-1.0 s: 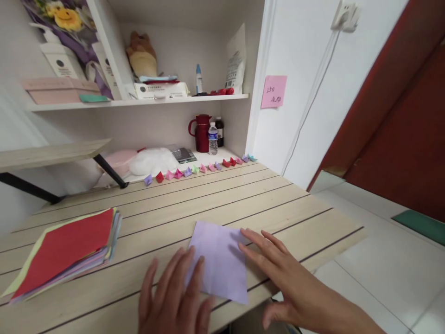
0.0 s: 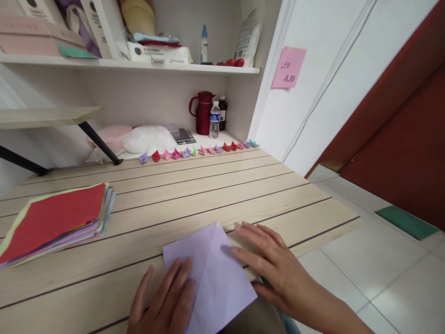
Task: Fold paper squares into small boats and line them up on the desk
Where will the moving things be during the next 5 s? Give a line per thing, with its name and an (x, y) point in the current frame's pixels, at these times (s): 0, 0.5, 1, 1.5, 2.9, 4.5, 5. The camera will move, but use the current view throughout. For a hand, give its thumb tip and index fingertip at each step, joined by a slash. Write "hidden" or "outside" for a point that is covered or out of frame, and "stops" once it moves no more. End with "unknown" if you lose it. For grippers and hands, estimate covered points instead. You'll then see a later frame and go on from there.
light purple paper square: (209, 276) (193, 258) (182, 244) (181, 251) (197, 271) (199, 262) (207, 238)
left hand: (180, 305)/(196, 286) (171, 281)/(160, 252) (159, 282)/(165, 251) (151, 281)/(136, 253) unknown
right hand: (254, 276)/(232, 253) (224, 252)/(215, 238) (219, 245)/(208, 230) (211, 249)/(204, 227) (226, 271)/(220, 271) (222, 251)/(226, 254) (179, 244)/(183, 238)

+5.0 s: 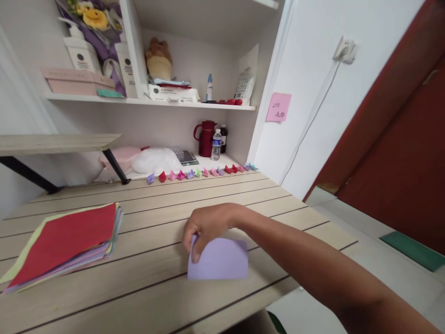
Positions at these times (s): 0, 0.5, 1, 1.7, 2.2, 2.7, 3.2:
light purple paper square: (218, 260) (206, 271) (219, 303) (209, 290) (214, 298) (211, 293) (210, 293)
right hand: (192, 265)/(195, 260) (206, 252)/(195, 241) (245, 311)/(230, 302) (224, 283)/(230, 273) (235, 301)/(233, 306) (221, 290)/(233, 283) (221, 292)/(233, 280)

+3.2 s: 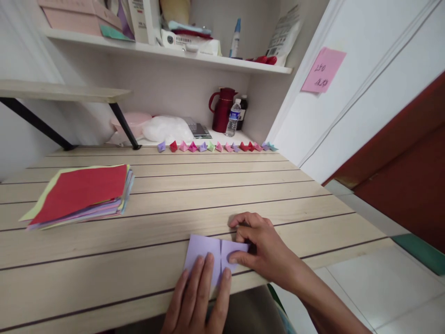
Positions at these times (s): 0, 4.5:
light purple paper square: (217, 258) (202, 275)
left hand: (213, 299)/(225, 272) (166, 307)/(187, 278)
right hand: (228, 259)/(242, 250) (226, 289)/(216, 284)

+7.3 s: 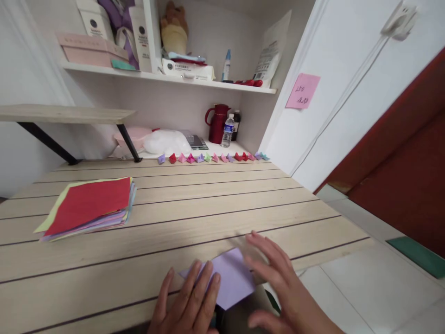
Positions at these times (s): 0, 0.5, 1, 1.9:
light purple paper square: hidden (221, 273) (214, 271) (212, 264)
right hand: (248, 311)/(245, 262) (239, 282)/(230, 276) (224, 262)/(231, 260) (224, 257)/(231, 252)

